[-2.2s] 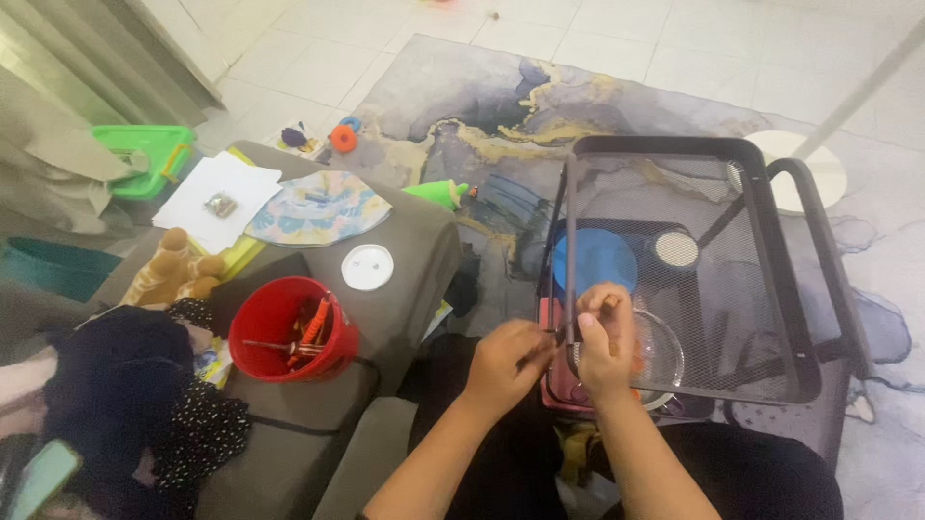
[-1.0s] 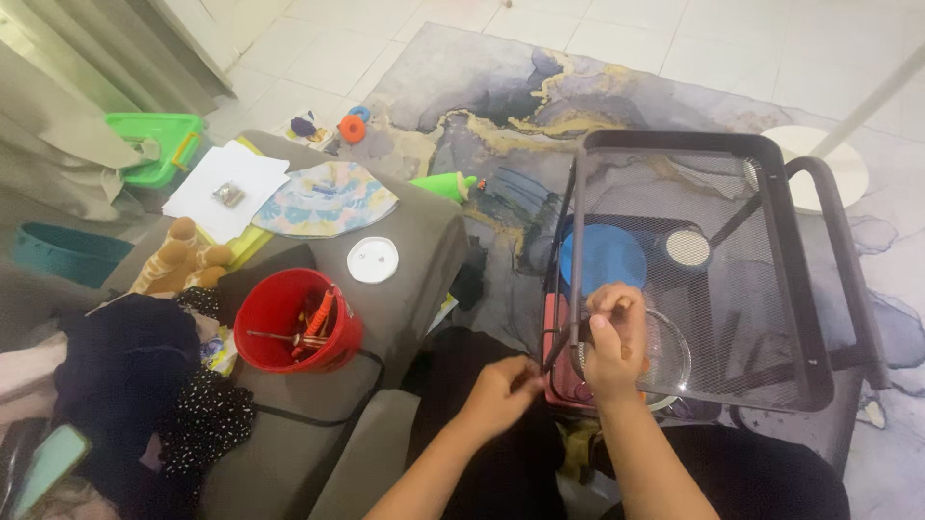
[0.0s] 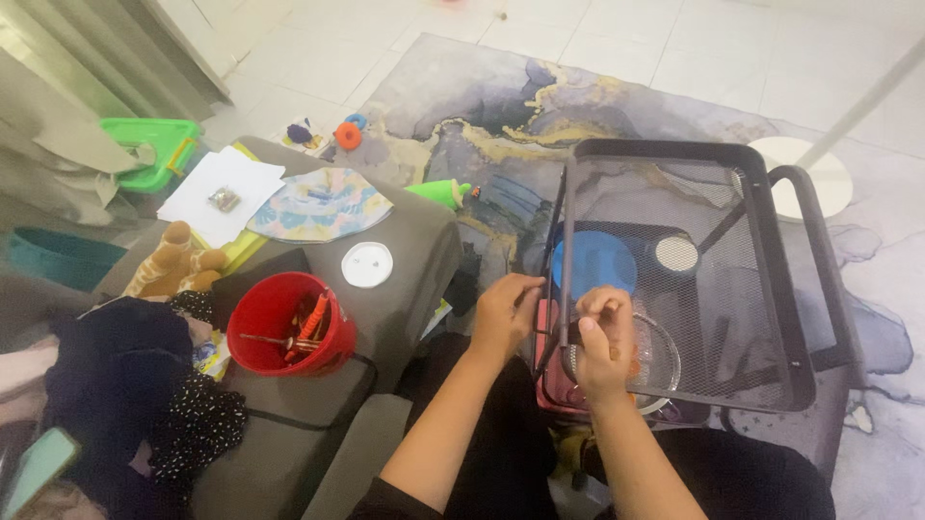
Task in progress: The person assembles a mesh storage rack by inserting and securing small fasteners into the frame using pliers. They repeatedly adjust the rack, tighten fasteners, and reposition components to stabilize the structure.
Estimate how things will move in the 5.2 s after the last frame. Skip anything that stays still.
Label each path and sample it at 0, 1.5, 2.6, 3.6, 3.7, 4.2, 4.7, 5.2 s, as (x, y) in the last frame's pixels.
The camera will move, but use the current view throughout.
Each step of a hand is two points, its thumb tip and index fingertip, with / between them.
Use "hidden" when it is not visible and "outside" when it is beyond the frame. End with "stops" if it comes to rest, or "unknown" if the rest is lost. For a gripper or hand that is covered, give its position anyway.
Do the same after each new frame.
small black hex key: (538, 321) (546, 324) (538, 342) (538, 324) (537, 330) (540, 341) (549, 326) (542, 326)
left hand: (536, 290)/(539, 280) (546, 317)/(543, 307) (535, 384)/(531, 380) (529, 311)/(533, 300) (528, 332)/(528, 323) (539, 387)/(530, 375) (548, 319)/(546, 311) (534, 326)/(535, 318)

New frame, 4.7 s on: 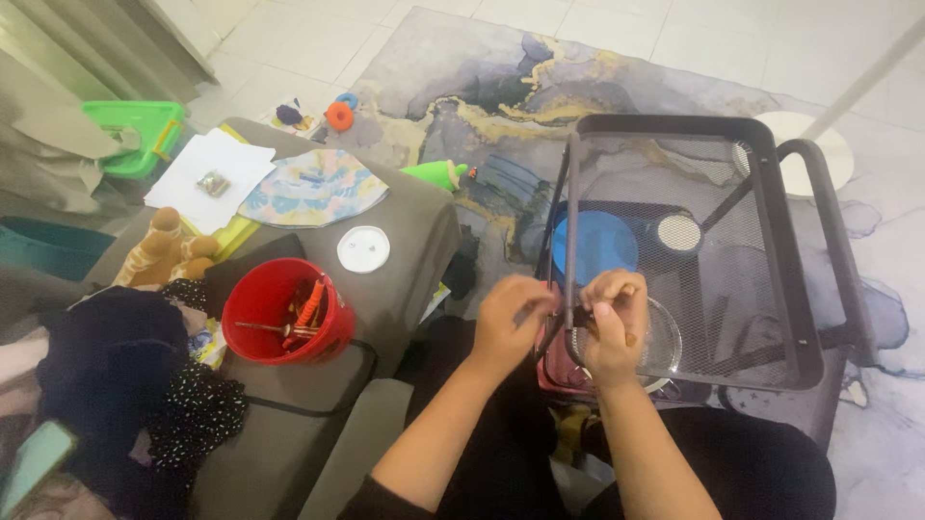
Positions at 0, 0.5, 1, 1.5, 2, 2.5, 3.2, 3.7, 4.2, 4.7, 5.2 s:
orange-handled pliers: (600, 313) (600, 314) (601, 314) (598, 316) (601, 315) (645, 305) (673, 283) (682, 299) stops
left hand: (549, 306)/(547, 299) (534, 313)/(535, 305) (534, 350)/(526, 349) (548, 322)/(550, 294) (546, 317)/(547, 307) (549, 317)/(546, 306) (548, 319)/(546, 307) (549, 320)/(548, 310) (548, 316)/(550, 305) (535, 326)/(551, 309) (506, 326)/(512, 307)
right hand: (596, 306)/(609, 295) (596, 306)/(607, 296) (599, 308)/(609, 297) (612, 300)/(625, 289) (625, 300)/(639, 289) (686, 286)/(697, 272) (715, 268)/(699, 243) (696, 231)/(686, 259) (652, 260)/(679, 243) (598, 308)/(606, 304) (614, 327)/(620, 324)

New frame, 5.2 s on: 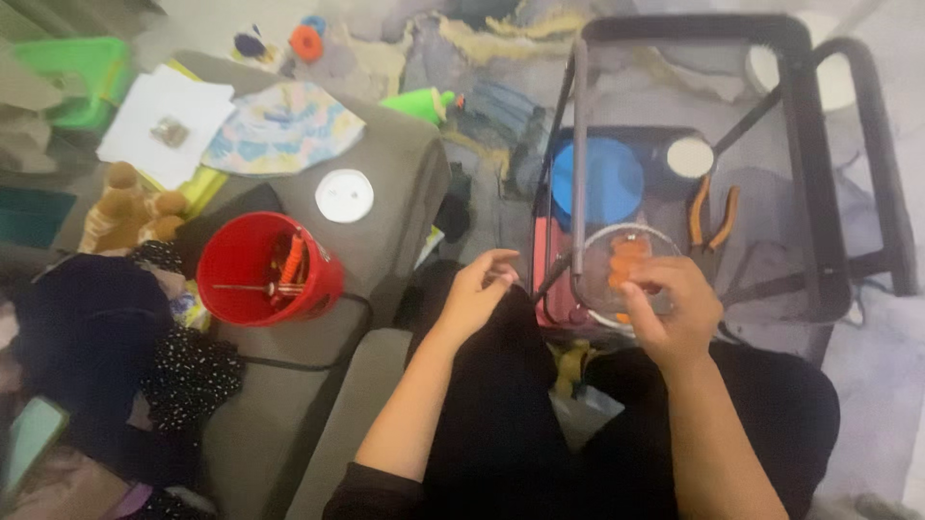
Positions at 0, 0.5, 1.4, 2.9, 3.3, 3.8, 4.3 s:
left hand: (507, 279)/(513, 258) (536, 272)/(542, 252) (553, 256)/(552, 260) (549, 250)/(555, 257) (549, 268)/(551, 256) (549, 261)/(547, 270) (547, 249)/(558, 262)
right hand: (630, 279)/(637, 277) (615, 354)/(614, 351) (588, 338)/(597, 333) (591, 315)/(600, 312) stops

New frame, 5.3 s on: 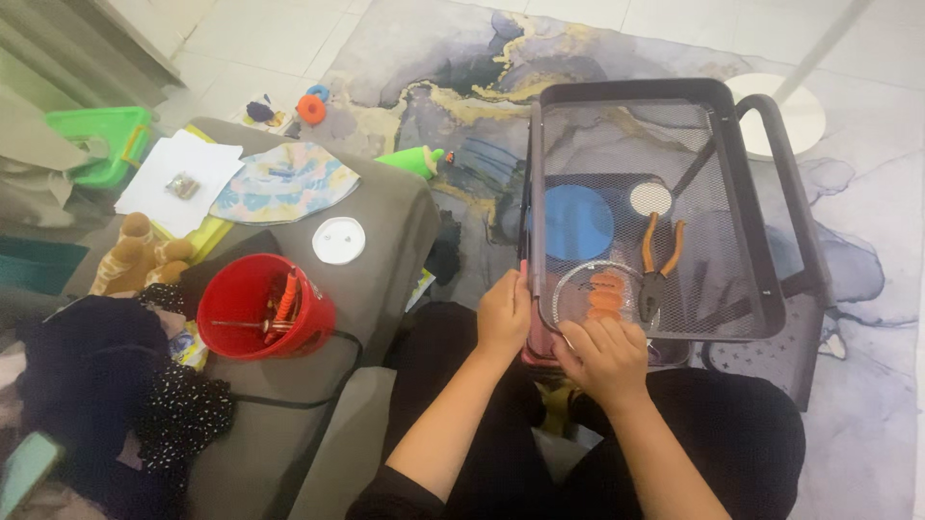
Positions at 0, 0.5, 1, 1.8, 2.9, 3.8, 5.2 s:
small metal bolt: hidden hidden hidden (508, 328) (348, 235) (346, 243) (346, 243)
left hand: (521, 277)/(524, 286) (519, 269)/(530, 292) (499, 272)/(502, 292) (497, 325)/(498, 319) (346, 232)/(344, 227) (472, 302)/(466, 285) (534, 287)/(509, 244)
right hand: (558, 334)/(566, 328) (554, 336)/(563, 327) (600, 291)/(599, 268) (521, 354)/(527, 333) (542, 419)/(539, 400) (592, 293)/(595, 283) (631, 404)/(628, 375)

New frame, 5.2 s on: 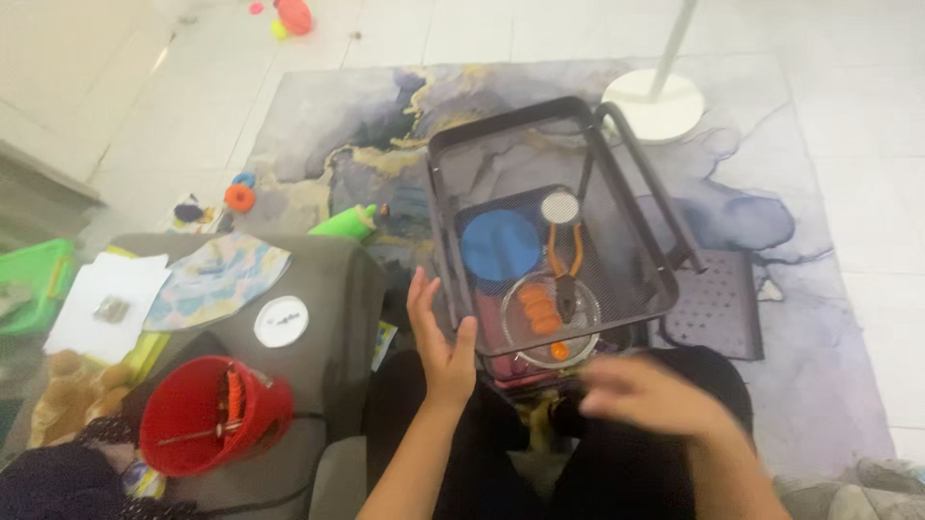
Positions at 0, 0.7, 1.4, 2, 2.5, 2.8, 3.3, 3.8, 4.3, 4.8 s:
gray mesh storage rack: (546, 234) (538, 236) (524, 238) (531, 235) (543, 234) (544, 230) (531, 233) stops
orange-handled pliers: (565, 274) (565, 274) (565, 274) (565, 274) (565, 274) (565, 274) (565, 263) (565, 253) (597, 273) (603, 274)
left hand: (469, 319)/(436, 283) (432, 280)/(413, 242) (467, 307)/(438, 285) (648, 362)/(621, 301) (647, 357)/(620, 308) (643, 351)/(620, 306) (610, 310)/(604, 283) (573, 263)/(557, 250) (581, 287)/(602, 258) (584, 286)/(605, 244)
right hand: (591, 408)/(584, 380) (663, 289)/(688, 291) (652, 308)/(638, 325) (646, 314)/(631, 333) (642, 316)/(632, 321) (639, 314)/(630, 320) (638, 312)/(627, 324) stops

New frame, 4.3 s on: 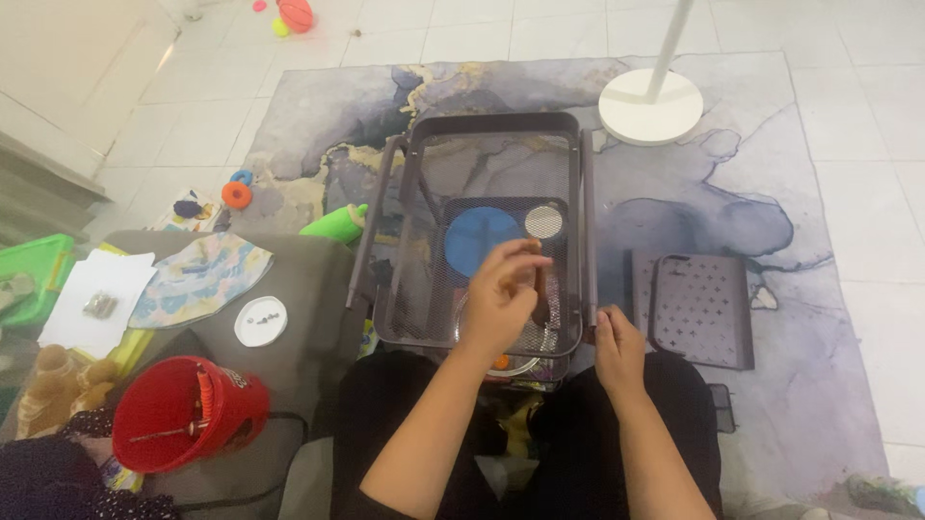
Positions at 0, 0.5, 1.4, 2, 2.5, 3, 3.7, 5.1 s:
orange-handled pliers: (533, 285) (536, 286) (565, 284) (571, 282) (568, 279) (564, 280) (558, 277) (557, 274)
left hand: (528, 296)/(548, 266) (530, 296)/(550, 252) (605, 301)/(577, 266) (601, 274)/(582, 252) (592, 274)/(578, 259) (590, 274)/(578, 260) (583, 275)/(572, 262) (579, 278)/(569, 266)
right hand: (601, 313)/(591, 322) (596, 314)/(590, 324) (594, 316)/(586, 330) (598, 317)/(584, 328) (596, 323)/(585, 320) (601, 330)/(600, 329) (596, 359)/(600, 339) (584, 359)/(606, 333)

